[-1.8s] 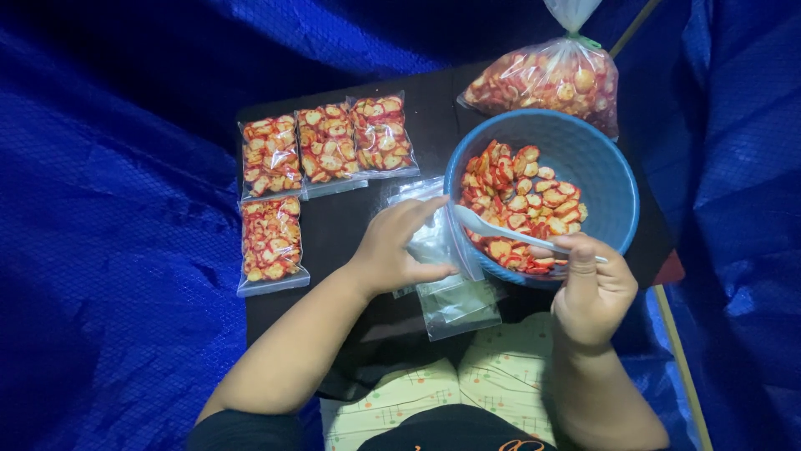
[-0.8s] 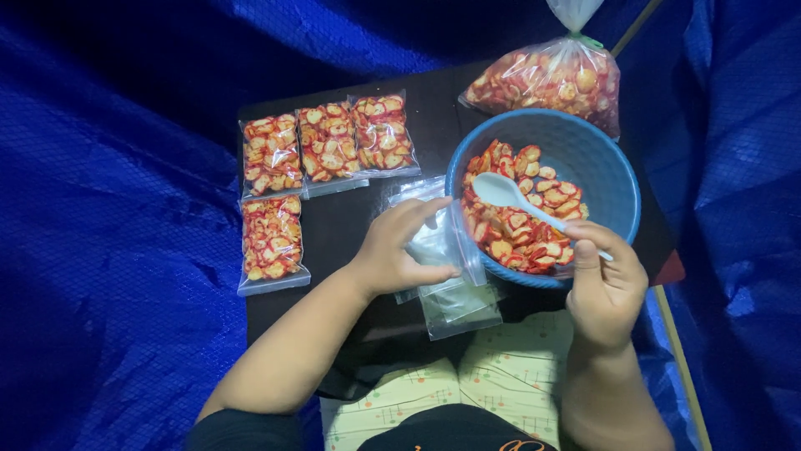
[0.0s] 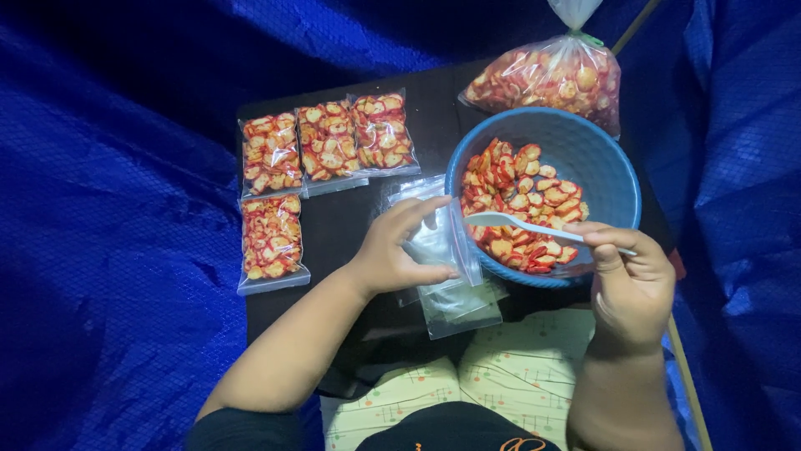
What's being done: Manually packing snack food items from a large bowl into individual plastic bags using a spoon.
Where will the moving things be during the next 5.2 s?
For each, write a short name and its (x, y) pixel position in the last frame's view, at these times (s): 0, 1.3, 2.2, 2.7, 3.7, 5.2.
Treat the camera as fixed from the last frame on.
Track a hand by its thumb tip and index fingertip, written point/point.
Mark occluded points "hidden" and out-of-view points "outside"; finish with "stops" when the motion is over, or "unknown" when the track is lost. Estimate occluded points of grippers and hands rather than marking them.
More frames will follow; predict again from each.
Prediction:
white plastic spoon: (536, 228) (489, 239) (491, 246) (486, 262) (483, 247) (554, 236)
small clear zip bag: (436, 244) (425, 236) (425, 260) (415, 273) (433, 242) (430, 226)
left hand: (448, 279)/(448, 200) (469, 283)/(434, 183) (463, 271)/(432, 174) (430, 225)/(433, 185) (472, 279)/(419, 179) (460, 256)/(436, 177)
right hand: (600, 246)/(592, 241) (525, 258)/(514, 244) (526, 265)/(519, 261) (527, 272)/(518, 271) (526, 250)/(508, 237) (576, 251)/(573, 248)

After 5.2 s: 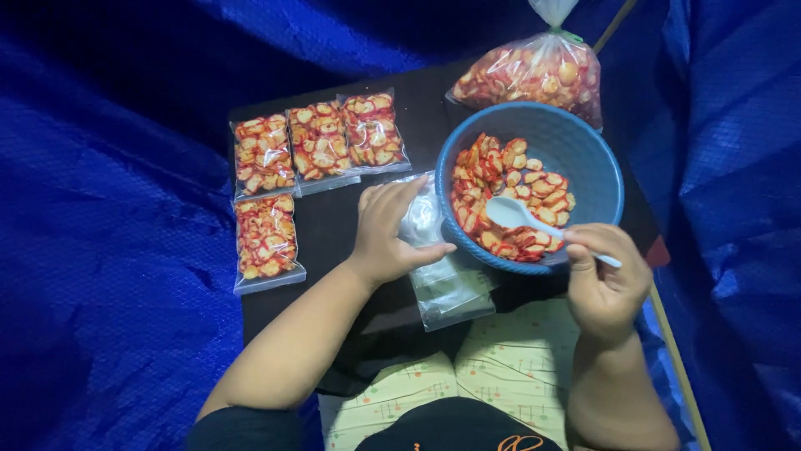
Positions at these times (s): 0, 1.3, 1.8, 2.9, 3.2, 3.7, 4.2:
white plastic spoon: (544, 228) (503, 237) (499, 237) (531, 228) (516, 231) (516, 233) (525, 223)
right hand: (567, 243)/(564, 240) (516, 252)/(510, 251) (507, 252)/(504, 253) (540, 246)/(537, 243) (531, 242)/(525, 240) (530, 235)/(526, 236) (545, 234)/(543, 230)

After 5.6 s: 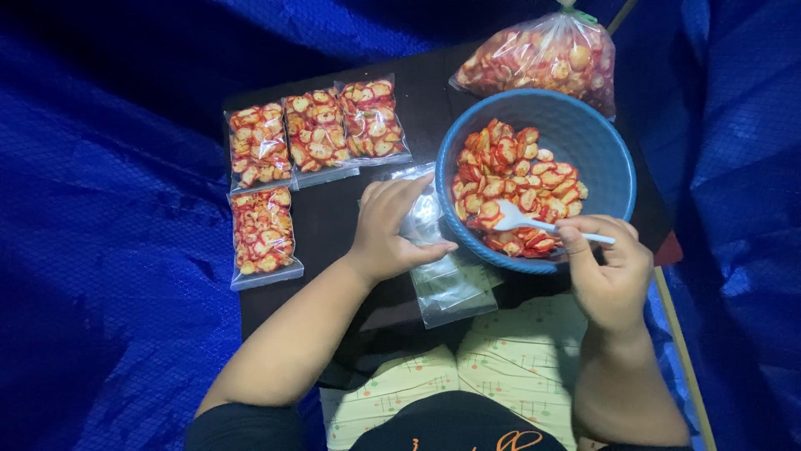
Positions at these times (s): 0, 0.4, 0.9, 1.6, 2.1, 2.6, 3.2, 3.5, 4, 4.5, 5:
white plastic spoon: (544, 225) (540, 225) (518, 224) (512, 233) (519, 235) (513, 232) (495, 224) (499, 231) (520, 233) (494, 232) (527, 225)
left hand: (456, 249)/(433, 170) (456, 248)/(433, 170) (458, 251)/(434, 171) (454, 259)/(426, 169) (442, 261)/(422, 166) (445, 255)/(424, 164) (452, 255)/(422, 164) stops
right hand: (564, 227)/(560, 226) (563, 227)/(561, 227) (537, 256)/(536, 246) (521, 247)/(520, 249) (541, 240)/(534, 237) (534, 254)/(531, 246) (501, 240)/(501, 239) (507, 246)/(505, 248) (548, 241)/(538, 240) (500, 247)/(498, 248) (543, 238)/(538, 236)

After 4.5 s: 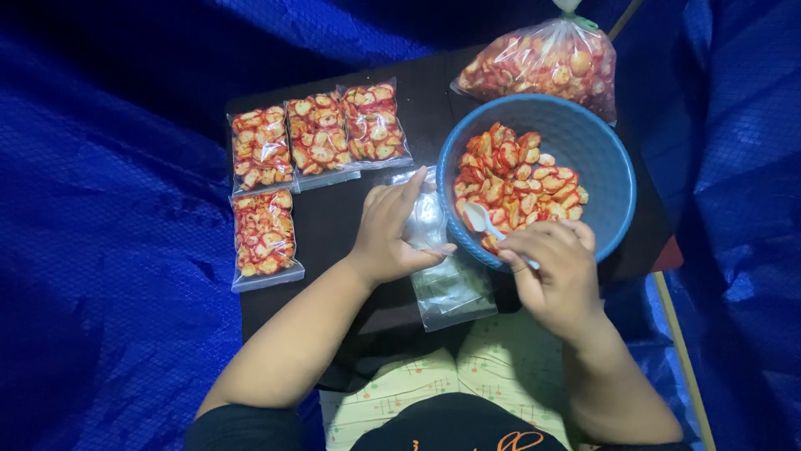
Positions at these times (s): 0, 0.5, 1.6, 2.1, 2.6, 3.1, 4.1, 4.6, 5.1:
white plastic spoon: (496, 232) (529, 225) (526, 226) (510, 238) (535, 219) (516, 232) (554, 201) (579, 193) (549, 198)
right hand: (502, 247)/(499, 248) (545, 239)/(540, 236) (541, 242)/(534, 242) (529, 248)/(522, 251) (555, 233)/(550, 229) (532, 241)/(527, 239) (567, 227)/(569, 216) (594, 218)/(594, 210) (559, 198)/(553, 194)

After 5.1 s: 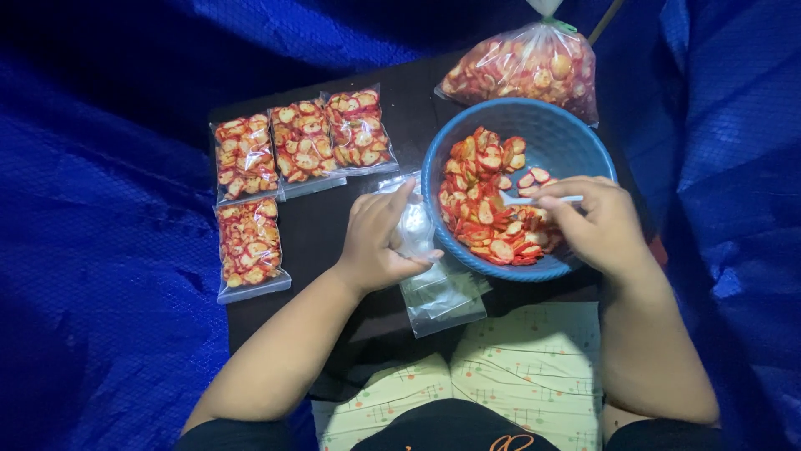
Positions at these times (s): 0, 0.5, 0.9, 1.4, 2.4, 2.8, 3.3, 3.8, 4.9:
white plastic spoon: (533, 200) (529, 202) (540, 201) (492, 225) (533, 223) (554, 213) (528, 218) (537, 216) (546, 217)
right hand: (543, 200)/(538, 197) (557, 204)/(549, 198) (571, 207)/(568, 198) (524, 251)/(522, 237) (551, 235)/(545, 226) (590, 223)/(583, 215) (553, 237)/(549, 234) (552, 224)/(548, 225) (590, 230)/(581, 220)

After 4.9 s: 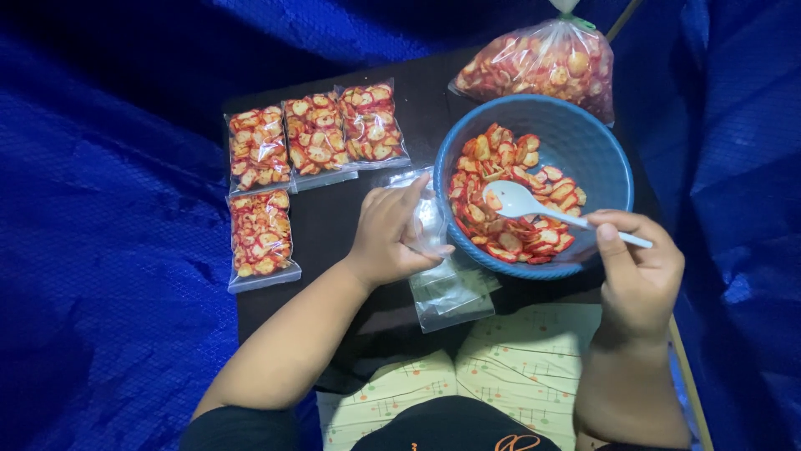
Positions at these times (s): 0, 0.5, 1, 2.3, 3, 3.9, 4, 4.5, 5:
white plastic spoon: (559, 215) (552, 206) (528, 226) (539, 216) (530, 234) stops
small clear zip bag: (423, 223) (421, 224) (421, 224) (424, 222) (373, 191) (411, 262) (416, 262) (416, 270) (463, 302)
left hand: (449, 254)/(427, 175) (456, 258)/(426, 169) (452, 259)/(426, 171) (451, 252)/(430, 174) (397, 194)/(345, 134) (445, 288)/(377, 215) (457, 277)/(378, 209) (430, 268)/(370, 201) (491, 317)/(457, 263)
right hand: (604, 231)/(596, 220) (574, 233)/(571, 230) (543, 236)/(538, 238) (563, 255)/(564, 243) (519, 306)/(524, 285) (414, 352)/(445, 304) (424, 327)/(441, 302) (467, 305)/(470, 305) (477, 326)/(485, 288)

